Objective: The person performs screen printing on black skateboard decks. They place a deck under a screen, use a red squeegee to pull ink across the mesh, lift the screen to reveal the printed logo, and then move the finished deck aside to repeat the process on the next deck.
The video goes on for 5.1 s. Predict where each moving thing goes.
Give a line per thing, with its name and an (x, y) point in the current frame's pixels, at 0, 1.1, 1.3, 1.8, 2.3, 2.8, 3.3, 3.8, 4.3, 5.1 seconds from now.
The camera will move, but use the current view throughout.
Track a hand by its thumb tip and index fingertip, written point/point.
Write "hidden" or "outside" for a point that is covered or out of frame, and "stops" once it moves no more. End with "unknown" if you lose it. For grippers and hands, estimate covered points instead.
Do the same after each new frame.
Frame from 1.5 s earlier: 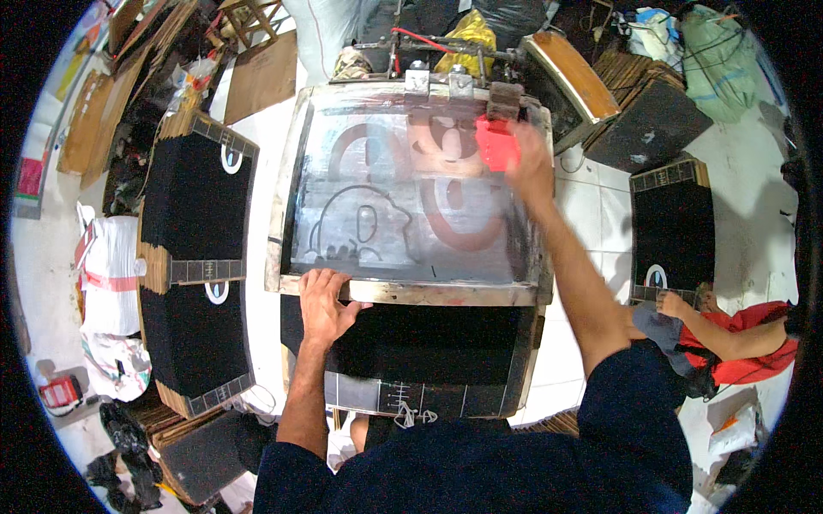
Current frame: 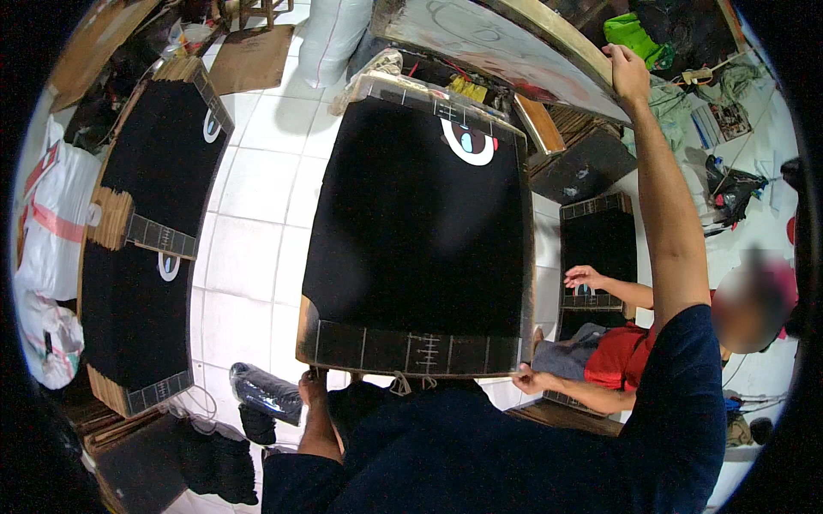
wood-framed printing screen: (502, 45) (480, 45) (484, 47) (456, 41) (461, 33) (464, 125) (430, 174) (424, 179) (424, 179) (432, 178)
small dark squeegee: (563, 106) (563, 106) (563, 106) (563, 106) (563, 106) (563, 106) (499, 122) (495, 122) (497, 127) (499, 149)
board with black printed fabric: hidden (251, 232) (359, 241) (416, 245) (413, 234) (474, 249) stops
left hand: (311, 368)/(310, 369) (138, 366)/(145, 378) (242, 323)/(237, 335) (309, 312)/(283, 316) (310, 301)/(276, 298) (331, 147)/(347, 140) (353, 248)/(337, 246) (367, 270)/(355, 229) (370, 267)/(356, 229) (377, 256)/(366, 230)
right hand: (609, 44)/(606, 45) (604, 43)/(602, 50) (603, 47)/(600, 53) (602, 41)/(599, 46) (605, 28)/(600, 33) (542, 148)/(545, 147) (499, 139)/(500, 119) (495, 131)/(495, 117) (498, 134)/(496, 125) (501, 155)/(500, 141)

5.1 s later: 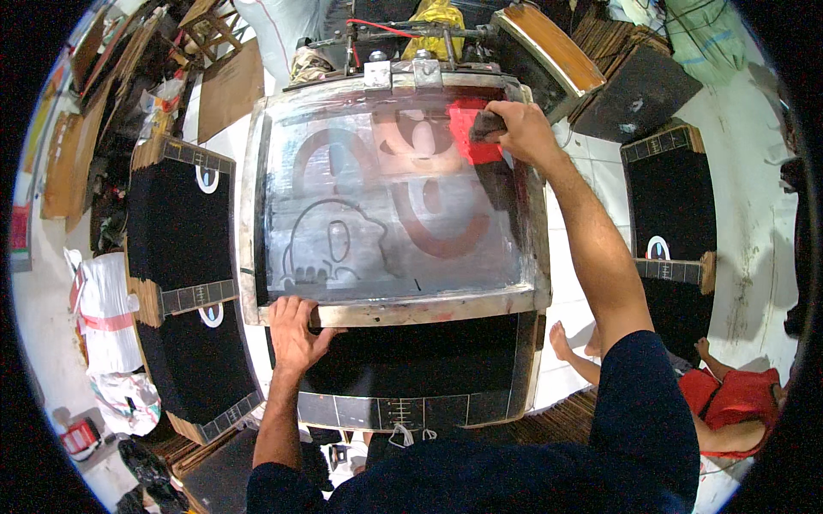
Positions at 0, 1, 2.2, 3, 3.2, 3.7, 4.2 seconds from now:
wood-framed printing screen: (396, 202) (401, 170) outside outside outside outside outside
small dark squeegee: (487, 126) (493, 151) stops
board with black printed fabric: hidden hidden hidden hidden (296, 315) (143, 383) (214, 339)
left hand: (337, 328)/(315, 306) (230, 303)/(188, 271) (346, 392)/(348, 391) (348, 401)/(346, 396) (297, 391)/(301, 391) (138, 482)/(145, 481) (196, 443)/(209, 447)
right hand: (495, 133)/(487, 112) (430, 248)/(468, 195) unknown

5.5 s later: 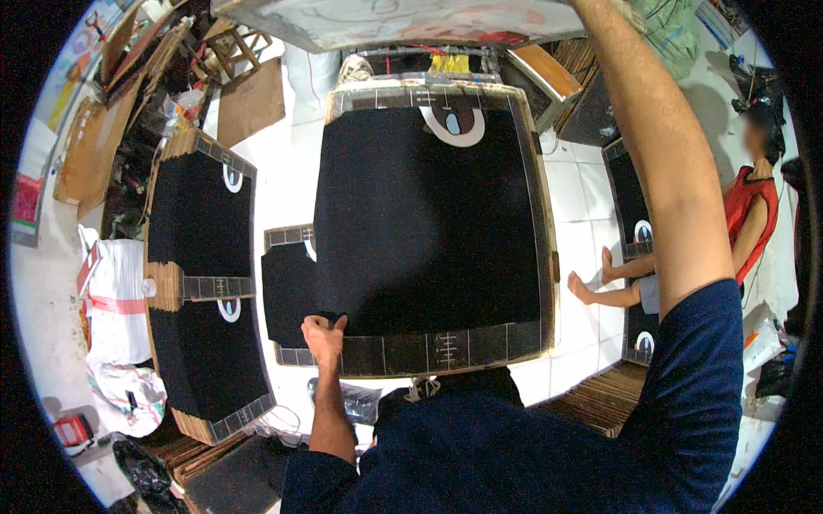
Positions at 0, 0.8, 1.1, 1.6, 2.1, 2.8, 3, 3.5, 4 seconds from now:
wood-framed printing screen: (411, 19) (430, 169) (428, 173) (428, 173) (428, 173) (432, 166) (431, 166) (423, 165) (475, 48)
small dark squeegee: hidden (488, 86) (481, 91) (489, 100) (489, 100) (495, 115) (485, 91) (480, 79) hidden
board with black printed fabric: (435, 231) (446, 300) stops
left hand: (344, 319)/(320, 321) (346, 250)/(348, 262) (392, 272)/(361, 241) (385, 275)/(360, 245) (384, 274)/(359, 246) (380, 263)/(371, 242) (381, 263)/(370, 243) (389, 255)/(375, 234) (295, 255)/(267, 245)
right hand: outside (492, 143)/(498, 123) (487, 97)/(482, 69) (494, 113)/(488, 103) (494, 112)/(490, 103) (499, 125)/(491, 110) (486, 102)/(479, 83) (438, 224)/(437, 199) (515, 46)/(512, 38)

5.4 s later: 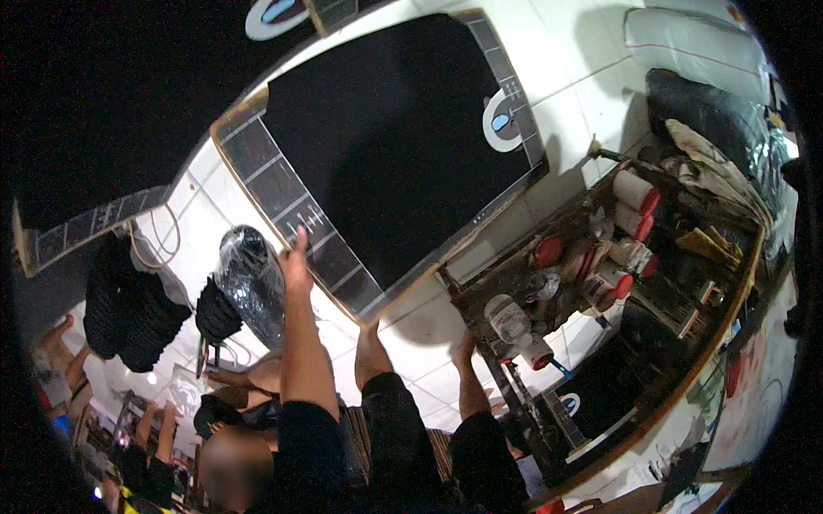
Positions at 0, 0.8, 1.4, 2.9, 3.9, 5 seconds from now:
wood-framed printing screen: (733, 385) (754, 336) (777, 356) (782, 355) (766, 379) (671, 333)
board with black printed fabric: (386, 157) (600, 384) hidden (654, 418) (675, 474) (675, 474)
left hand: (302, 231)/(295, 227) outside unknown

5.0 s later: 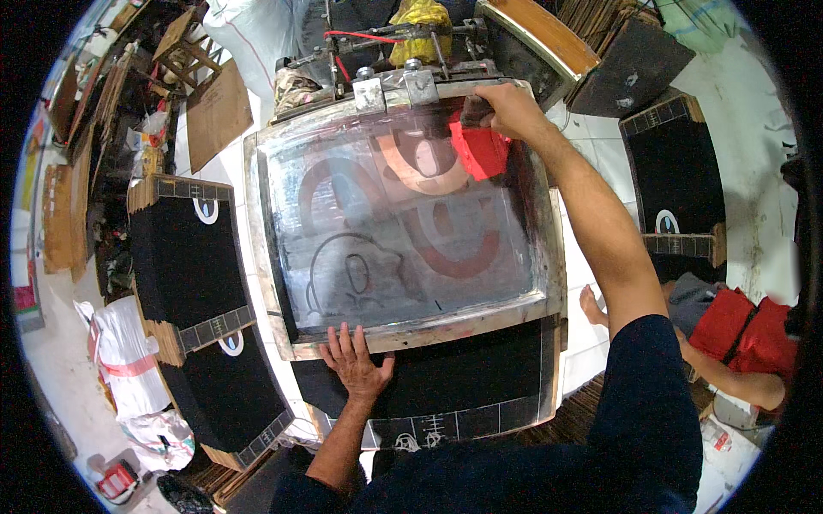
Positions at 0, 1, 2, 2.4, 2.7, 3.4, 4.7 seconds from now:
wood-framed printing screen: (405, 221) (405, 221) (400, 218) (398, 218) (399, 218) (396, 218) (392, 3)
small dark squeegee: (477, 111) (489, 160) (484, 104) (491, 154) (493, 141) (475, 98) (475, 98)
board with black printed fabric: (437, 383) (437, 383) (437, 383) (437, 383) (437, 383) (437, 383) (419, 363)
left hand: (388, 351)/(358, 326) (388, 348)/(361, 324) (375, 351)/(363, 333) (374, 351)/(364, 332) (374, 351)/(364, 332) (377, 353)/(361, 337) (339, 406)/(297, 382)
right hand: (492, 114)/(477, 95) (509, 169)/(501, 151) (495, 108)/(491, 94) (510, 156)/(500, 138) (509, 141)/(495, 122) (484, 272)/(486, 249) outside

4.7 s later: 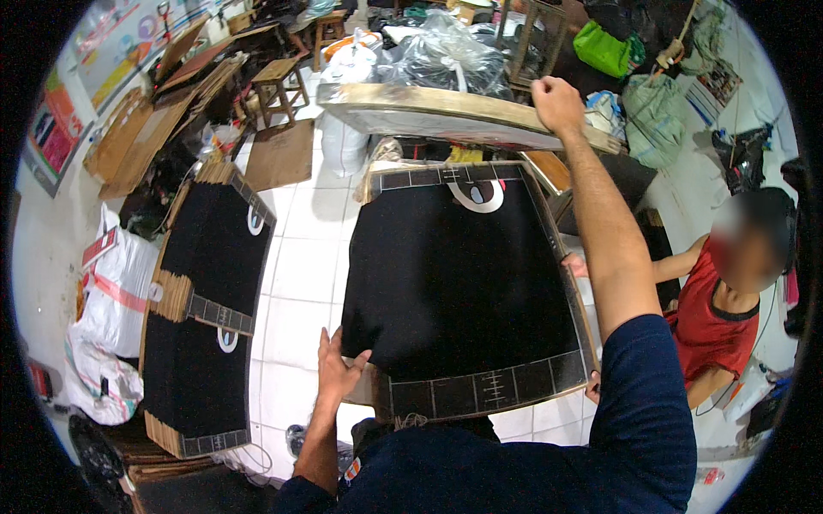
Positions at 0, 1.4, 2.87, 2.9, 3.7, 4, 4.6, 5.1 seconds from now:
wood-framed printing screen: (463, 118) (419, 249) (452, 212) (452, 212) (452, 212) (452, 212) (452, 212) hidden
board with black printed fabric: (460, 285) (666, 266) hidden hidden hidden hidden hidden hidden
roll of clear tape: (157, 293) (157, 293) (157, 293) (157, 293) (157, 293) (157, 293) (154, 289) (100, 278)
left hand: (367, 354)/(335, 327) (379, 309)/(391, 311) (430, 380)/(425, 357) (419, 392)/(418, 368) (228, 432)/(232, 437) (210, 375)/(205, 378) (160, 288)/(159, 290) (106, 271)/(97, 270)
right hand: (537, 83)/(538, 86) (505, 365)/(494, 367) (523, 316)/(537, 308) (520, 317)/(532, 309) (322, 303)/(326, 305) (261, 268)/(265, 266) (307, 240)/(314, 242) (243, 198)/(247, 198)

